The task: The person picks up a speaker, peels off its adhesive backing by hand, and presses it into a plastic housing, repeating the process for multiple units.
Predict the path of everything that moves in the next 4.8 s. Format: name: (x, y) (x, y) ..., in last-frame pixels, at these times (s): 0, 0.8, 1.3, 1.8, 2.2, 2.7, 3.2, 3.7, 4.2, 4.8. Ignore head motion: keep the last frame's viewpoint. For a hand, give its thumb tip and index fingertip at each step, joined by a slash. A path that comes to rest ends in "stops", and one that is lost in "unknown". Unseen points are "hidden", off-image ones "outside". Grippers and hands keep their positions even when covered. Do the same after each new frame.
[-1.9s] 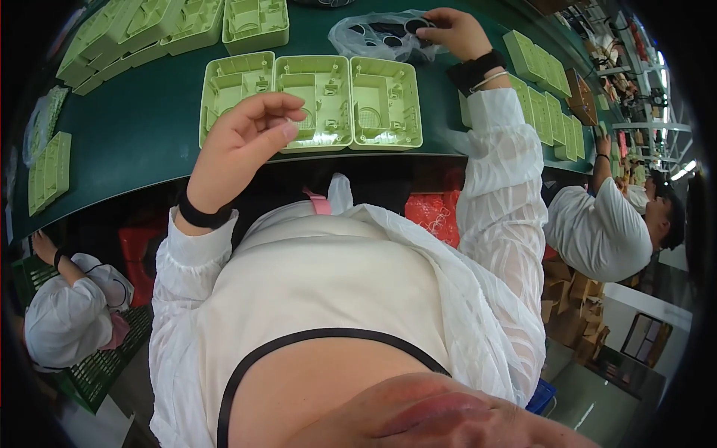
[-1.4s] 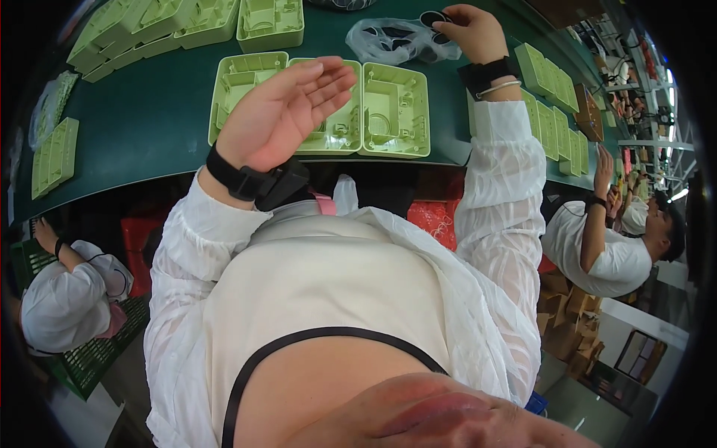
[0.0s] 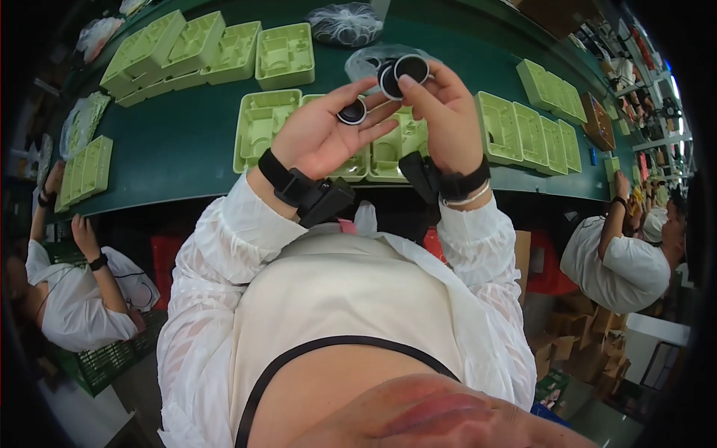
stack of round black speakers: (399, 77) (325, 156) (321, 163) (303, 162) (297, 159) (308, 175) (342, 182) (349, 199) (347, 168) hidden
round black speaker: hidden hidden hidden (345, 148) (332, 147) (330, 157) (377, 200) (397, 189) (432, 128) (402, 146)
left hand: (355, 80)/(383, 82) (312, 130)/(339, 127) (312, 142)/(332, 137) (328, 163)/(331, 160) (321, 162)/(323, 160) (330, 173)/(327, 168) (358, 195)/(363, 195) (373, 186)/(382, 188) (377, 182)/(386, 166) (366, 150)/(395, 126)
right hand: (402, 80)/(401, 65) (347, 156)/(345, 139) (345, 154)/(342, 146) (352, 145)/(356, 135) (350, 153)/(347, 137) (351, 171)/(348, 164) (484, 240)/(483, 235) (419, 200)/(417, 189) (447, 145)/(446, 121) (417, 140)/(417, 136)

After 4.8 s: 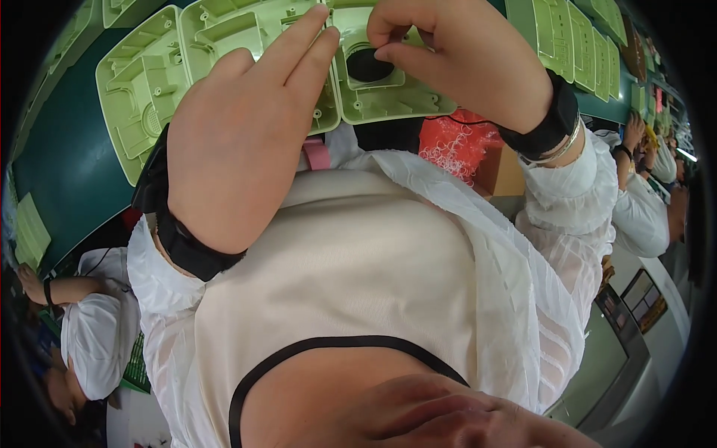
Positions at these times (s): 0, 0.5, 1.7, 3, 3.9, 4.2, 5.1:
stack of round black speakers: hidden hidden hidden hidden (200, 160) (113, 176) (134, 172)
round black speaker: (370, 64) (374, 65) (366, 62) (361, 62) (473, 50) (508, 48) hidden
light green plastic housing: (394, 67) (394, 67) (394, 67) (390, 58) (493, 34) (522, 36) (581, 44)
light green plastic housing: (252, 54) (252, 54) (252, 54) (252, 54) (252, 54) (252, 54) (291, 38)
light green plastic housing: (147, 93) (147, 93) (147, 93) (147, 93) (147, 93) (159, 87) (161, 104)
left hand: (299, 91)/(351, 34) (311, 90)/(355, 37) (292, 91)/(354, 34) (276, 105)/(321, 43) (223, 125)/(226, 59) (123, 146)/(107, 112) (154, 156)/(148, 121)
right hand: (399, 52)/(399, 43) (400, 45)/(403, 43) (399, 57)/(395, 48) (372, 128)/(356, 70) (476, 97)/(481, 67) (515, 86)/(521, 62) (499, 41)/(514, 24)

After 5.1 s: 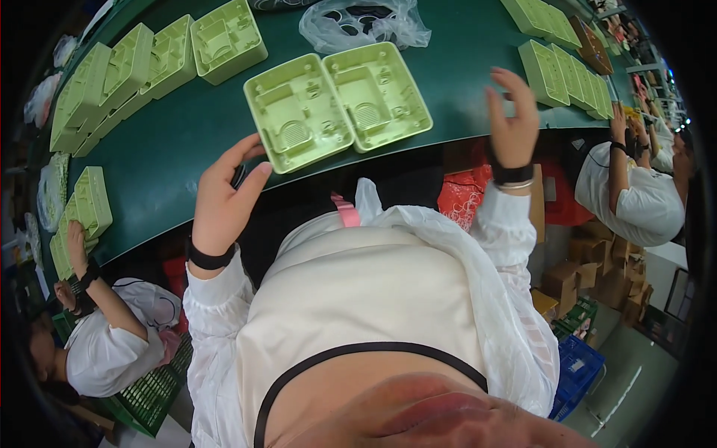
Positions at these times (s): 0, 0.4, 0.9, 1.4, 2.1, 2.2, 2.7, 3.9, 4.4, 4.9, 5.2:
stack of round black speakers: (237, 175) (211, 131) hidden hidden (276, 162) (276, 162) (265, 165) (296, 179) (315, 167) (340, 167) (347, 170)
round black speaker: hidden hidden hidden hidden hidden hidden (308, 140) (318, 153) (368, 171) (393, 152) (395, 133)
light green plastic housing: (378, 96) (385, 94) (386, 91) (388, 92) (396, 97) stops
light green plastic housing: (298, 113) (316, 107) stops
light green plastic housing: (227, 40) (227, 40) (226, 71) (249, 126) (240, 128) stops
left hand: (265, 164)/(261, 138) (231, 117)/(225, 99) (208, 117)/(212, 106) (235, 186)/(241, 171) (251, 118)/(297, 124) (251, 119)/(297, 123) (290, 156)/(300, 153) (319, 169)/(315, 164) (342, 179)/(345, 178) (368, 159)/(372, 161) (370, 145)/(375, 150)
right hand: (491, 89)/(496, 74) (397, 113)/(402, 93) (349, 116)/(359, 103) (354, 112)/(362, 98) (304, 160)/(285, 138) (307, 159)/(289, 139) (328, 156)/(312, 145) (346, 168)/(338, 157) (506, 193)/(505, 186) (417, 162)/(419, 150) (421, 139)/(417, 128)

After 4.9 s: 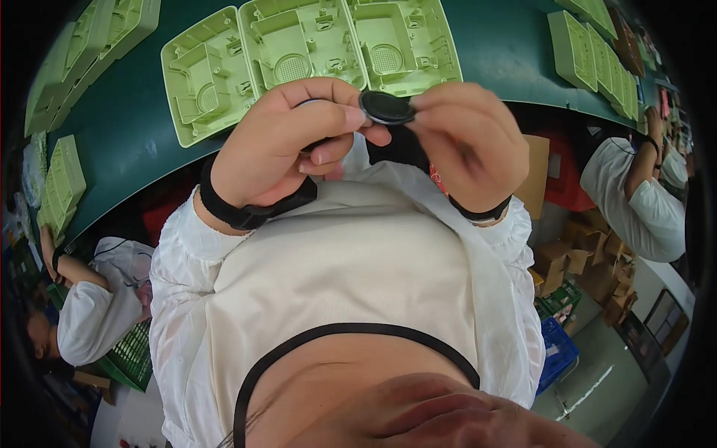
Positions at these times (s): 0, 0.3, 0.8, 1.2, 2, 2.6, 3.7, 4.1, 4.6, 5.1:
stack of round black speakers: (314, 123) (322, 127) hidden hidden hidden hidden hidden hidden hidden (211, 50)
round black speaker: (387, 108) (391, 83) (398, 56) (390, 58) (387, 57) (394, 57) (391, 55) (394, 55) (391, 52) hidden
left hand: (351, 113)/(357, 116) (356, 96)/(362, 103) (343, 112)/(357, 53) (340, 110)/(359, 48) (339, 108)/(357, 50) (347, 105)/(368, 46) (346, 108)/(370, 47) (344, 108)/(367, 47) (351, 99)/(365, 42) outside
right hand: (417, 122)/(422, 108) (426, 93)/(422, 80) (424, 51)/(419, 44) (404, 42)/(408, 43) (399, 40)/(407, 46) (411, 50)/(413, 52) (398, 90)/(392, 46) (398, 111)/(393, 60) (401, 101)/(395, 51) (247, 59)/outside

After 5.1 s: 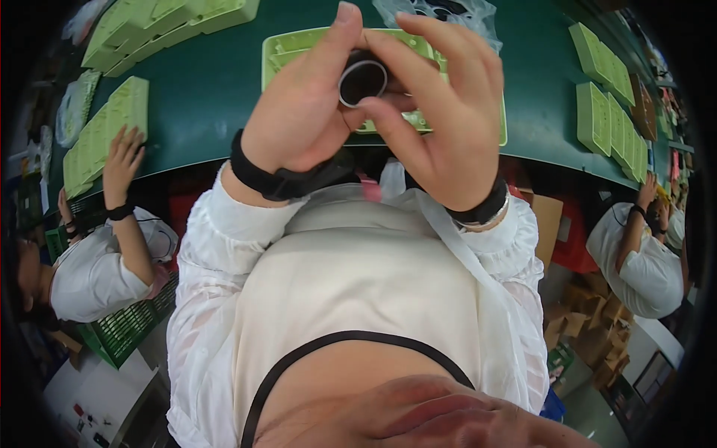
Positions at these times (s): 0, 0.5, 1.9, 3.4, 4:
stack of round black speakers: (362, 78) (260, 119) (186, 168) (266, 212) (222, 185)
round black speaker: hidden hidden (212, 147) (321, 239) (280, 194)
left hand: (328, 10)/(403, 42) (228, 54)/(286, 57) (217, 162)/(224, 157) (293, 239)/(299, 233) (246, 206)/(261, 201)
right hand: (385, 96)/(388, 49) (282, 123)/(265, 86) (239, 165)/(220, 157) (484, 254)/(484, 248) (315, 209)/(303, 191)

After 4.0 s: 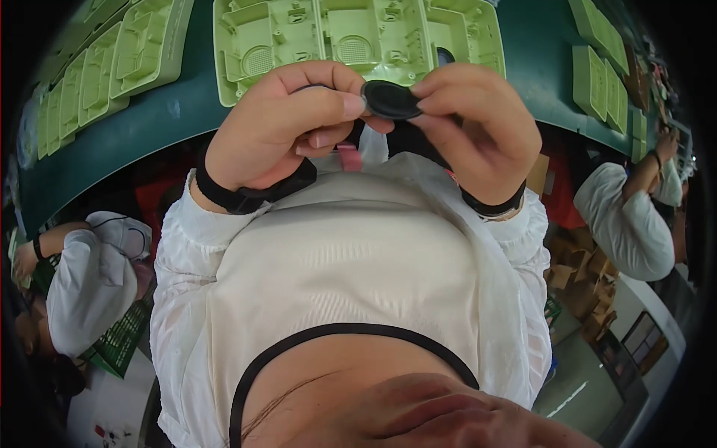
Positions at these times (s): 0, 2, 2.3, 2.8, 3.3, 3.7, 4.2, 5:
round black speaker: (391, 100) (387, 51) (363, 43) (356, 40) (336, 29) (344, 35) (344, 41) (372, 56)
left hand: (350, 110)/(363, 108) (346, 100)/(366, 28) (322, 100)/(337, 29) (317, 98)/(331, 24) unknown
right hand: (417, 120)/(424, 96) (400, 42)/(405, 45) (392, 36)/(399, 37) (386, 41)/(379, 30) (369, 85)/(348, 16) (378, 90)/(346, 25) (385, 86)/(349, 38) outside

